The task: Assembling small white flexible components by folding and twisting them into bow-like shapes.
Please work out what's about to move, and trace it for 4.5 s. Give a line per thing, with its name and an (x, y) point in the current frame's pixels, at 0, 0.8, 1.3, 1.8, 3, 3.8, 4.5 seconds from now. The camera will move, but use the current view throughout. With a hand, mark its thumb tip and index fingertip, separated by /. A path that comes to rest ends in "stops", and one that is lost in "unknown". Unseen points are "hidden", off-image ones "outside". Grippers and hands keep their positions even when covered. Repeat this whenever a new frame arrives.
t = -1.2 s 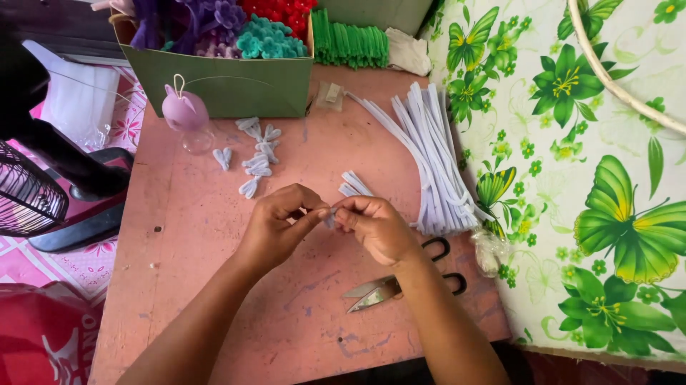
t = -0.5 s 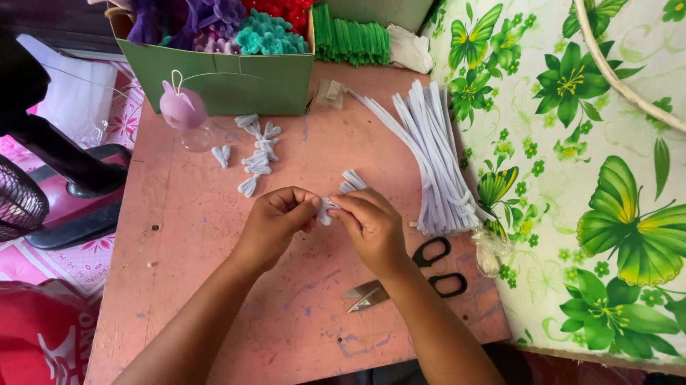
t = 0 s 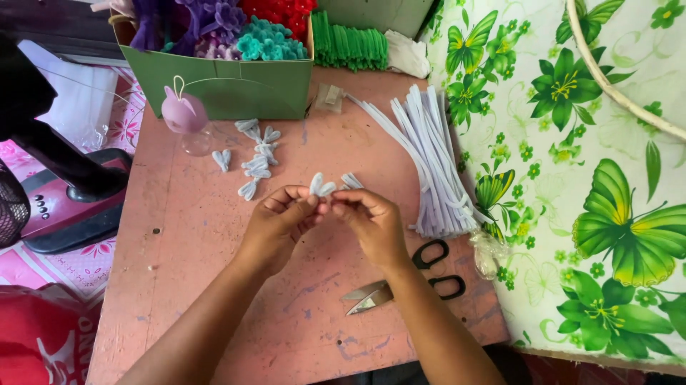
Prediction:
white pipe cleaner bow: (322, 188) (317, 199) (311, 196) (312, 195) (237, 164) stops
short white pipe cleaner strip: hidden hidden hidden hidden (361, 197) (312, 191) (349, 206)
left hand: (317, 198)/(314, 196) (326, 201)/(323, 206) (316, 196)/(317, 207) (322, 201)/(320, 197) (296, 196)/(296, 180) (327, 207)/(324, 205) (336, 228)/(338, 230)
right hand: (331, 205)/(332, 193) (327, 209)/(327, 201) (322, 206)/(323, 203) (327, 202)/(326, 193) (369, 210)/(372, 202) (327, 214)/(327, 204) (361, 192)/(366, 185)

